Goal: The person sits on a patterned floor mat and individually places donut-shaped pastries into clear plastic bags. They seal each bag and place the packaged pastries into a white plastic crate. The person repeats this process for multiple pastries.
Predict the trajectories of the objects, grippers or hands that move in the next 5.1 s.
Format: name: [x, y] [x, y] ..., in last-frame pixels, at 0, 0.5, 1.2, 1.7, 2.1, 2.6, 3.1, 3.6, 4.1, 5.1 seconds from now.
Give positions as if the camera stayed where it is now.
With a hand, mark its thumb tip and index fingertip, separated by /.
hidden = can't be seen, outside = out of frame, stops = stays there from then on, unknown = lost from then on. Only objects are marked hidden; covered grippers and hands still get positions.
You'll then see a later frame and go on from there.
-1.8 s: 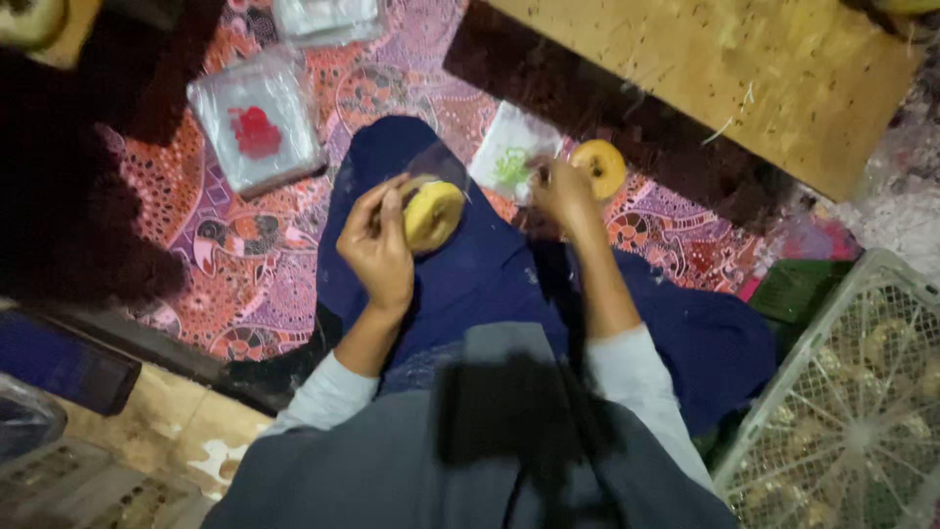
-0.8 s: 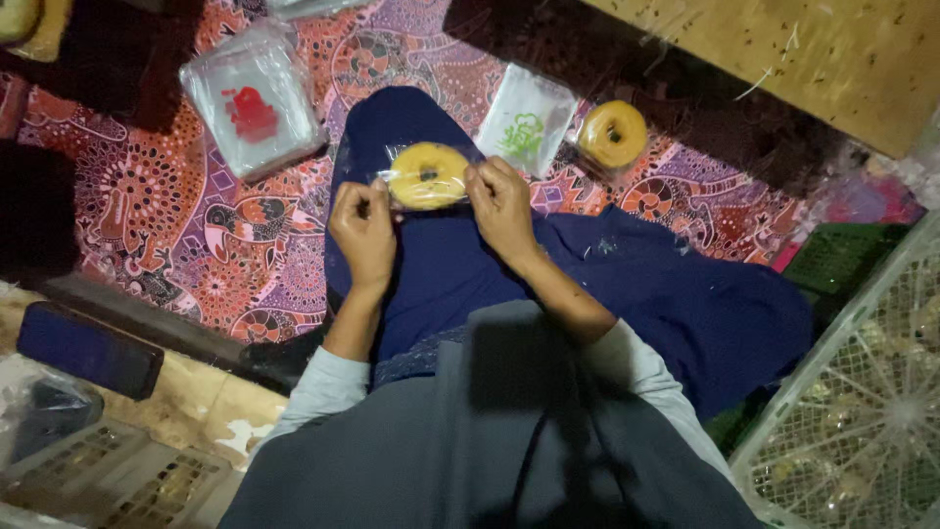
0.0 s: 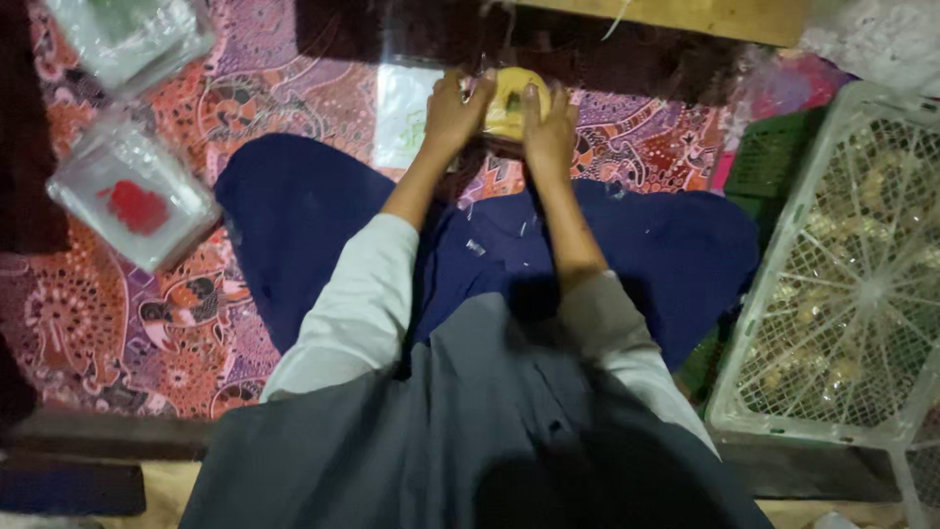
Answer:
bagged sprinkle donut: [515, 100] [491, 122] [796, 353] [722, 355] stops
bagged sprinkle donut: hidden hidden [845, 355] [762, 363] stops
bagged golden donut: hidden hidden [483, 90] [513, 97] [783, 349] hidden hidden hidden hidden hidden
clear plastic bag with green print: hidden hidden hidden hidden hidden hidden hidden [404, 127] [394, 86] outside
left hand: [490, 84]/[466, 76] [491, 113]/[488, 83] [490, 83]/[441, 43] [524, 103]/[504, 75] [723, 341]/[725, 313] [710, 299]/[709, 288] [473, 65]/[470, 32] [425, 104]/[425, 85] [386, 44]/[389, 25] outside
right hand: [536, 92]/[563, 85] [568, 81]/[547, 100] [825, 358]/[862, 355] [674, 363]/[674, 339] [657, 285]/[693, 250] [585, 233]/[596, 203] [590, 204]/[592, 187] [432, 77]/[452, 52] [425, 61]/[430, 40] outside

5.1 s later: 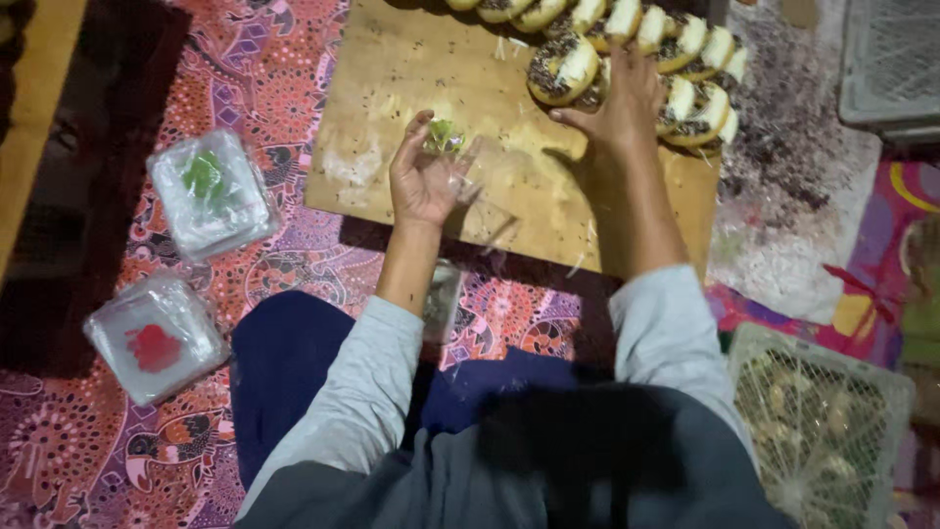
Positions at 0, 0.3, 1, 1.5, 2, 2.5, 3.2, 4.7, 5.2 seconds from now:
chocolate sprinkle and cheese donut: [562, 69] [565, 79] [469, 184] [417, 250] [268, 412] [282, 427] [302, 405] [267, 434] [271, 430]
clear plastic bag with green print: [461, 165] [431, 150] [463, 184] [408, 267] [242, 422] [255, 441] [288, 418] [251, 445] [257, 436]
left hand: [423, 135]/[426, 123] [380, 128]/[412, 126] [475, 228]/[466, 194] [449, 337]/[443, 314] [249, 378]/[255, 367] [276, 380]/[277, 370] [268, 363]/[278, 354] [243, 382]/[257, 378] [241, 379]/[252, 380]
right hand: [555, 121]/[604, 59] [554, 121]/[598, 54] [465, 224]/[505, 174] [430, 281]/[451, 225] [284, 402]/[289, 393] [278, 392]/[246, 372] [341, 379]/[330, 351] [297, 392]/[283, 383] [313, 378]/[305, 381]

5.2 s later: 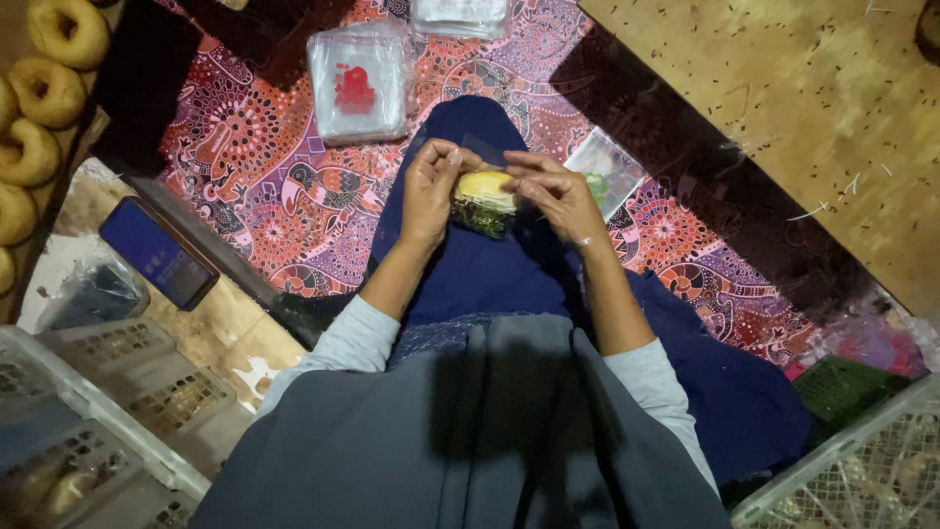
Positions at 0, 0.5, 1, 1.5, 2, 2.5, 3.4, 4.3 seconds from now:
chocolate sprinkle and cheese donut: [483, 201] [487, 202] [501, 240] [563, 238] [673, 237] stops
clear plastic bag with green print: [483, 194] [487, 197] [501, 240] [563, 238] [673, 237] stops
clear plastic bag with green print: hidden hidden [608, 184] [608, 184] [616, 190] [648, 164] [760, 91] [776, 73]
left hand: [457, 151]/[463, 158] [462, 148]/[468, 158] [464, 223]/[462, 235] [536, 251]/[529, 254] [609, 168]/[624, 154] [651, 139]/[665, 87] [753, 56]/[756, 32] [710, 13]/outside
right hand: [520, 184]/[506, 183] [532, 177]/[526, 182] [529, 219]/[537, 238] [580, 229]/[588, 217] [692, 227]/[728, 224] [664, 163]/[667, 150] [897, 99]/[926, 88] [742, 125]/[843, 87]

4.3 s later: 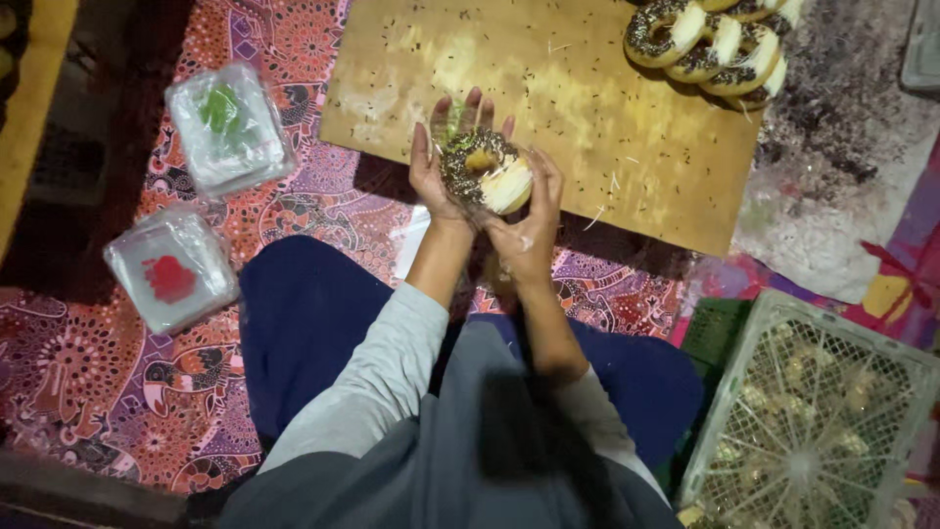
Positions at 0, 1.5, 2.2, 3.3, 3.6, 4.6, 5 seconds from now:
chocolate sprinkle and cheese donut: [486, 172] [302, 397] [289, 367] [255, 369] [285, 349] [318, 299] [511, 260]
clear plastic bag with green print: [479, 166] [296, 389] [286, 359] [250, 367] [282, 346] [318, 299] [511, 260]
clear plastic bag with green print: hidden [353, 338] [353, 338] [353, 338] [353, 338] [353, 338] [423, 274]
left hand: [411, 128]/[441, 97] [273, 348]/[278, 333] [282, 372]/[281, 361] [209, 371]/[217, 367] [227, 322]/[249, 313] [283, 325]/[282, 339] [423, 247]/[415, 231]
right hand: [476, 216]/[533, 160] [294, 373]/[290, 364] [383, 354]/[368, 310] [292, 339]/[279, 317] [308, 306]/[297, 299] [378, 302]/[383, 305] [523, 252]/[518, 257]

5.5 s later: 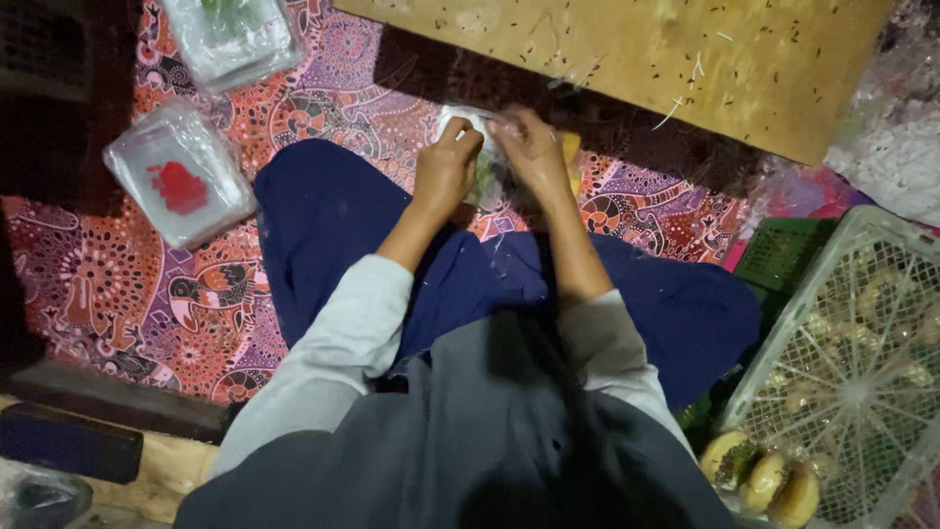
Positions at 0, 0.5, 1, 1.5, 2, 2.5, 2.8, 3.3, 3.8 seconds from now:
chocolate sprinkle and cheese donut: hidden hidden hidden outside [550, 12] [504, 48] [357, 237] [322, 291] [332, 276]
clear plastic bag with green print: [477, 154] [506, 148] [610, 19] outside outside [522, 56] [296, 278] [200, 351] [255, 310]
left hand: [473, 151]/[474, 139] [470, 107]/[466, 78] [527, 5]/outside outside outside [533, 165]/[533, 137] [331, 229]/[340, 221] [292, 251]/[294, 240] [255, 251]/[267, 226]
right hand: [494, 134]/[509, 115] [508, 148]/[521, 104] [579, 77]/[572, 55] outside [536, 62]/outside [523, 98]/[545, 19] [377, 233]/[375, 205] [292, 255]/[261, 227] [361, 255]/[350, 233]

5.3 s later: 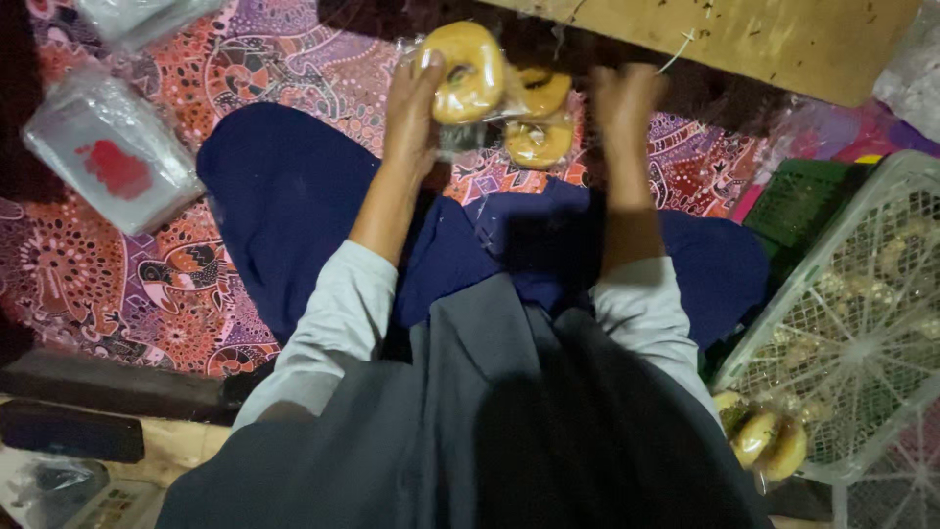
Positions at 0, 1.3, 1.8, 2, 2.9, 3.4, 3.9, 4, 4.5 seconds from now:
chocolate sprinkle and cheese donut: [538, 141] [856, 331] [879, 403] [859, 381] [856, 392] [856, 392] [856, 392] [856, 392] hidden
chocolate sprinkle and cheese donut: [536, 90] [816, 339] [839, 381] [820, 358] [822, 375] [822, 375] [822, 375] [822, 375] hidden
chocolate sprinkle and cheese donut: [461, 71] [795, 369] [805, 374] [788, 345] [788, 353] [788, 353] [788, 353] [788, 353] hidden
clear plastic bag with green print: [538, 141] [856, 331] [879, 403] [859, 381] [856, 392] [856, 392] [856, 392] [856, 392] hidden
clear plastic bag with green print: [536, 90] [816, 339] [839, 381] [820, 358] [822, 375] [822, 375] [822, 375] [822, 375] hidden
clear plastic bag with green print: [461, 71] [795, 369] [805, 374] [788, 345] [788, 353] [788, 353] [788, 353] [788, 353] hidden
clear plastic bag with green print: hidden [542, 182] [542, 182] [542, 182] [466, 161] [446, 146] [590, 165] [741, 66] outside
left hand: [439, 59]/[442, 46] [769, 343]/[779, 248] [580, 187]/[576, 146] [453, 109]/[437, 75] [427, 103]/[430, 99] [440, 115]/[438, 98] [506, 58]/[506, 30] [555, 90]/[556, 62] outside
right hand: [604, 75]/[613, 90] [780, 370]/[853, 303] [776, 367]/[844, 378] [747, 360]/[853, 365] [527, 147]/[554, 105] [465, 96]/[486, 75] [541, 84]/[535, 45] [558, 91]/[576, 15] outside

